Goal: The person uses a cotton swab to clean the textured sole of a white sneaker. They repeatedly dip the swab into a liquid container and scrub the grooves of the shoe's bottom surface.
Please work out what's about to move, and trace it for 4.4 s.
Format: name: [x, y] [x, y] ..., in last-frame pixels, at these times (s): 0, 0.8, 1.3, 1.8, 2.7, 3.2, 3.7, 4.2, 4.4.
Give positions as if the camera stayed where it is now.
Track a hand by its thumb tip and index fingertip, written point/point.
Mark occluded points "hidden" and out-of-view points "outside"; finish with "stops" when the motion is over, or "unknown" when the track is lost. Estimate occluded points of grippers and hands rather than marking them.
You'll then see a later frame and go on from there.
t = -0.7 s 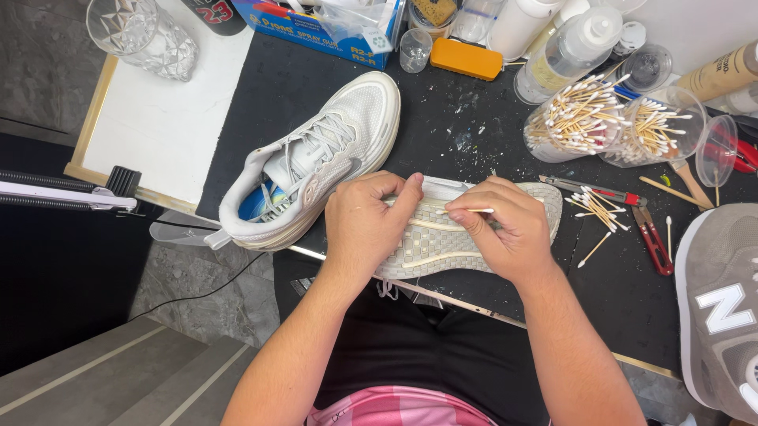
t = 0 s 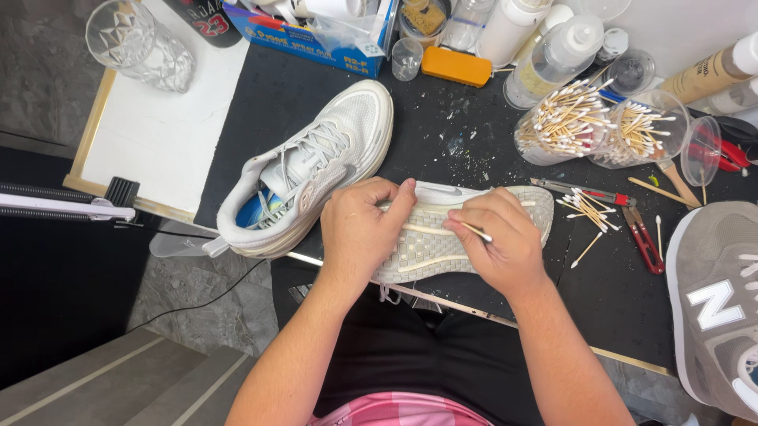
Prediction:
white sneaker with textured grey sole: [445, 237] [456, 261] [475, 262] [482, 277] [489, 265] stops
wooden cotton swab: [471, 228] [508, 240] [502, 245] [512, 265] [504, 255] [504, 253] [511, 245] [502, 243] [511, 245]
left hand: [414, 185]/[406, 204] [436, 198]/[427, 218] [459, 199]/[448, 220] [468, 211]/[451, 230] [469, 197]/[455, 221] [468, 196]/[453, 220] [469, 198]/[454, 221] stops
right hand: [445, 225]/[455, 216] [497, 241]/[491, 231] [488, 242]/[495, 239] [498, 260]/[503, 258] [489, 250]/[496, 247] [490, 249]/[496, 245] [497, 246]/[500, 240] [485, 242]/[490, 237] [499, 247]/[502, 239]

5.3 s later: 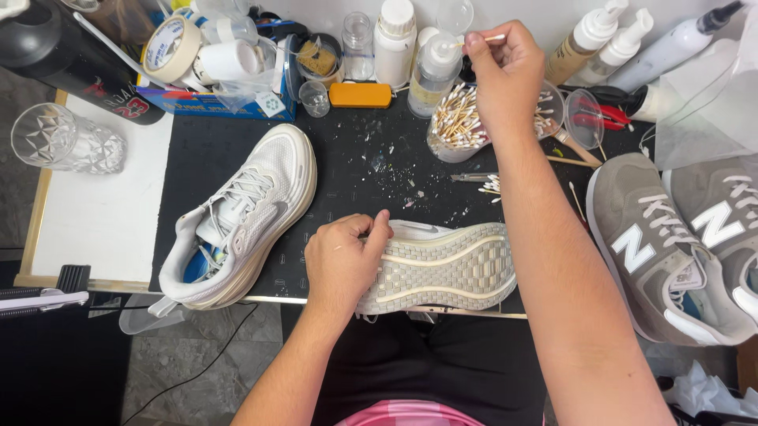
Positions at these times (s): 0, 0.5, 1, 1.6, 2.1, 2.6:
wooden cotton swab: [482, 40] [465, 148] [450, 225] [428, 209] [411, 216] [403, 211]
left hand: [387, 214]/[387, 236] [386, 207]/[386, 228] [355, 252]/[350, 217] [378, 302]/[351, 214] [397, 257]/[371, 218] [403, 251]/[378, 224]
right hand: [470, 36]/[478, 41] [458, 152]/[469, 159] [437, 230]/[443, 224] [418, 219]/[422, 212] [405, 228]/[408, 219] [396, 222]/[402, 213]

